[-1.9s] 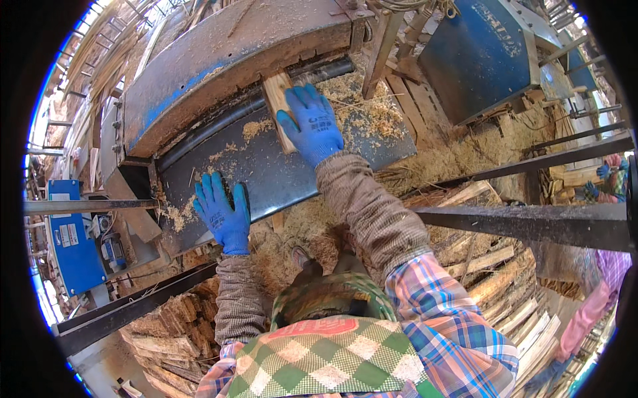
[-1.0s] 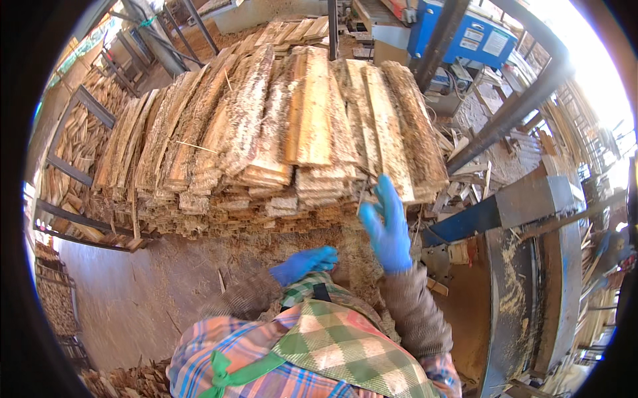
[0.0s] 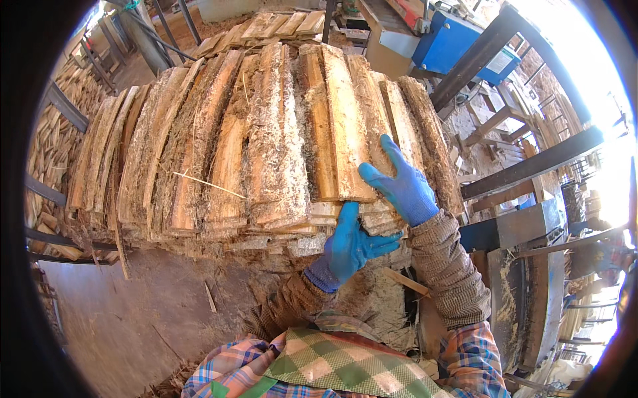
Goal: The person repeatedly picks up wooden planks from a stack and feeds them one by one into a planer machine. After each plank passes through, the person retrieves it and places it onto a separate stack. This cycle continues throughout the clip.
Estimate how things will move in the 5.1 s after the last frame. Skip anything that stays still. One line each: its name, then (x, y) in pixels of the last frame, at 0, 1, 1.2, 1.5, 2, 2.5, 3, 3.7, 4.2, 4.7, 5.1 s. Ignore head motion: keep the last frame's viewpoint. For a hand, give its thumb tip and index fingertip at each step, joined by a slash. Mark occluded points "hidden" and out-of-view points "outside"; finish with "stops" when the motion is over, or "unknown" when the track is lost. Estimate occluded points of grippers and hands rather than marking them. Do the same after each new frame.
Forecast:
small stack of orange wooden planks: (342, 124) (350, 114) (350, 114) (350, 114) hidden hidden hidden hidden hidden hidden hidden
bunch of bark-edged wooden planks: (276, 137) (281, 141) (340, 217) (464, 254) (465, 337) (486, 337) (487, 331) (485, 335) (481, 328) (481, 320) (482, 320)
narrow bark-edged wooden plank: hidden hidden hidden hidden (481, 349) (485, 376) (495, 367) hidden hidden hidden hidden
orange wooden plank: hidden hidden hidden hidden hidden hidden hidden hidden (486, 366) (499, 355) (519, 342)
left hand: (352, 203)/(381, 198) (277, 259)/(342, 244) (306, 227)/(370, 198) (448, 310)/(458, 289) (465, 345)/(454, 341) (494, 341)/(479, 334) (494, 338)/(481, 330) (489, 334)/(480, 332) (488, 326)/(484, 314) stops
right hand: (364, 170)/(392, 141) (318, 220)/(272, 204) (386, 328)/(366, 326) (410, 366)/(447, 339) (445, 375)/(448, 372) (462, 394)/(462, 392) (478, 381)/(479, 384) (488, 365)/(490, 364) (462, 381)/(466, 380) (485, 370)/(492, 371) (502, 365)/(503, 366)

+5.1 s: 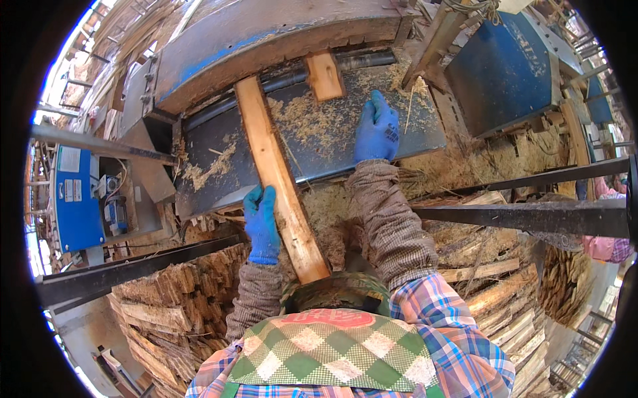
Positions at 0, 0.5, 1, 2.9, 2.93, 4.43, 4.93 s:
bunch of bark-edged wooden planks: (276, 177) (320, 182) (349, 153) hidden hidden hidden hidden
bunch of rough wooden planks: hidden hidden hidden (172, 390) (172, 390) (236, 259) (279, 232)
tapered bark-edged wooden plank: hidden hidden hidden hidden hidden (255, 261) (378, 195)
left hand: (269, 188)/(263, 187) (305, 197)/(303, 187) (222, 165)/(205, 156) (259, 362)/(256, 351) (257, 367)/(254, 355) (249, 275)/(281, 242) (283, 238)/(324, 222)
right hand: (371, 103)/(378, 93) (345, 240)/(355, 216) (381, 203)/(383, 182) (217, 393)/outside (214, 392)/(187, 396) (313, 313)/(316, 272) (399, 232)/(406, 211)

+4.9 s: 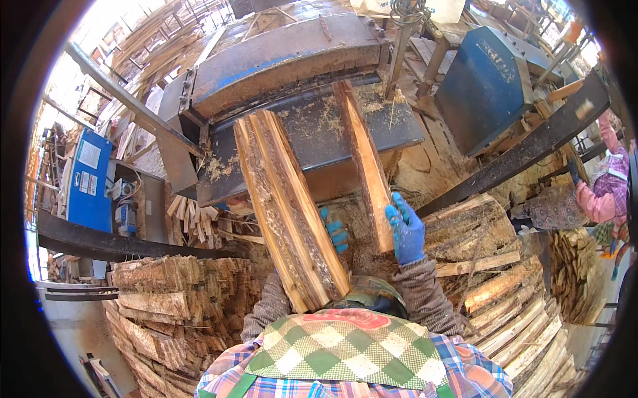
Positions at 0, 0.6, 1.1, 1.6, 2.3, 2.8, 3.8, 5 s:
bunch of rough wooden planks: (287, 211) (283, 186) (279, 190) (277, 194) (276, 186) (276, 191) (247, 187) (243, 193)
tapered bark-edged wooden plank: (367, 167) (354, 122) (336, 80) hidden hidden hidden hidden hidden
orange bark-edged wooden plank: hidden hidden (305, 176) (356, 162) (350, 116) hidden hidden hidden
wide pale wooden plank: hidden hidden hidden hidden hidden (293, 180) (301, 133) hidden
left hand: (290, 221)/(326, 210) (285, 193)/(317, 186) (267, 202)/(298, 192) (266, 200)/(297, 191) (257, 201)/(287, 191) (237, 212)/(262, 199) (229, 204)/(258, 195) (238, 211)/(227, 201)
right hand: (390, 209)/(396, 196) (376, 143)/(384, 129) (357, 148)/(356, 137) (378, 204)/(385, 188) (379, 120)/(384, 111) (334, 192)/(340, 169) (327, 137)/(333, 123) (316, 176)/(319, 162)

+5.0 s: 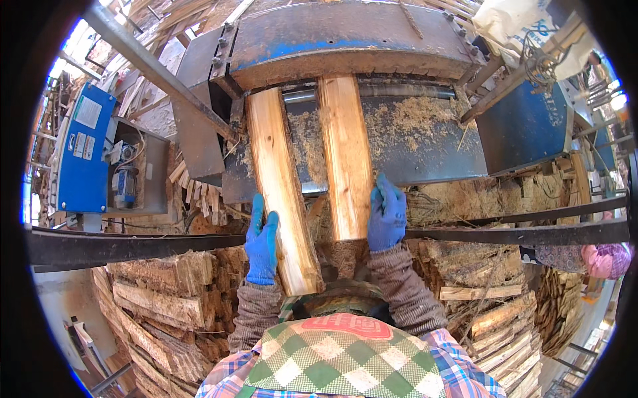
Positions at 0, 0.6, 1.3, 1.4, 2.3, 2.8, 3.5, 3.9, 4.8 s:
bunch of rough wooden planks: (281, 191) (289, 188) (322, 184) (320, 180) hidden hidden hidden hidden hidden
pale knotted wooden plank: (346, 157) (343, 82) hidden hidden hidden hidden hidden hidden hidden
bunch of sawdust-covered wooden planks: hidden hidden hidden hidden (161, 314) (161, 314) (190, 302) (201, 275) (325, 198)
left hand: (274, 214)/(258, 197) (281, 208)/(265, 187) (327, 287)/(301, 242) (326, 275)/(300, 235) (307, 167)/(289, 146) (270, 343)/(273, 329) (199, 369)/(193, 345) (217, 348)/(226, 306) (325, 230)/(350, 222)
right hand: (377, 193)/(384, 176) (379, 136)/(386, 127) (341, 239)/(352, 216) (345, 229)/(357, 209) (339, 130)/(347, 115) (213, 301)/(206, 269) (199, 360)/(191, 327) (310, 384)/(281, 336) (359, 291)/(374, 250)

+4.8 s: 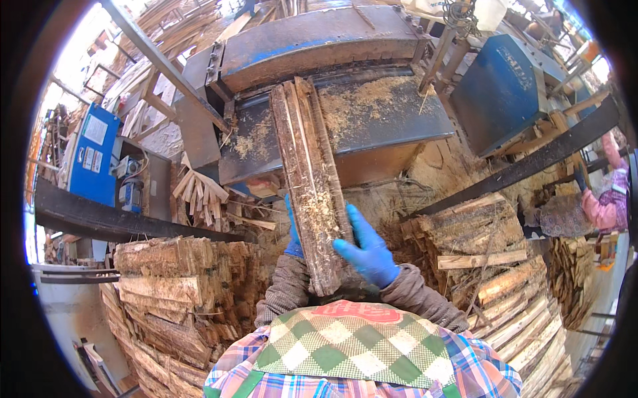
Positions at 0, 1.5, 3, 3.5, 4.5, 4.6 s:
bunch of sawdust-covered wooden planks: (310, 184) (292, 193) (306, 176) (283, 186) (288, 177) (284, 175)
tan wooden plank: hidden hidden (378, 140) (366, 109) hidden hidden
left hand: (307, 203)/(332, 197) (311, 202)/(322, 201) (288, 174)/(327, 170) (277, 180)/(314, 175) (268, 189)/(294, 180) (264, 185)/(290, 177)
right hand: (336, 243)/(348, 207) (386, 107)/(389, 98) (408, 181)/(408, 170) (384, 122)/(387, 108) (349, 207)/(358, 188) (346, 203)/(355, 184)

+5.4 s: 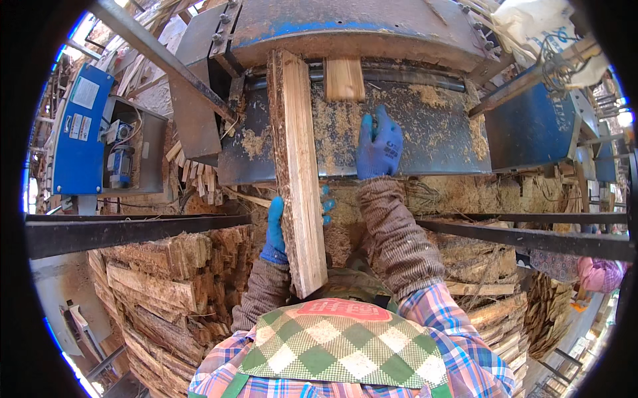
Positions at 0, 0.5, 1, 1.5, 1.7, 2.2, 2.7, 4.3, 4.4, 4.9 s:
bunch of sawdust-covered wooden planks: (297, 171) (301, 185) (290, 173) (291, 172) (301, 175) (311, 185) (308, 168) (415, 118) (410, 95) hidden
pale grained wooden plank: hidden (345, 191) (346, 149) (343, 81) hidden hidden hidden hidden hidden hidden
brown bark-edged wooden plank: hidden hidden hidden hidden hidden (368, 176) (371, 128) hidden hidden hidden
left hand: (273, 198)/(311, 184) (277, 202)/(311, 193) (267, 194)/(301, 181) (262, 195)/(308, 183) (280, 190)/(317, 174) (311, 188)/(293, 166) (307, 190)/(289, 169) (317, 264)/(316, 262) (292, 287)/(298, 284) (262, 333)/(271, 321)
right hand: (365, 118)/(385, 106) (366, 248)/(380, 219) (374, 190)/(381, 174) (377, 117)/(387, 107) (359, 130)/(370, 114) (386, 237)/(391, 215) (401, 146)/(407, 129) (429, 125)/(433, 112) (416, 98)/(421, 82) (185, 338)/(171, 302)

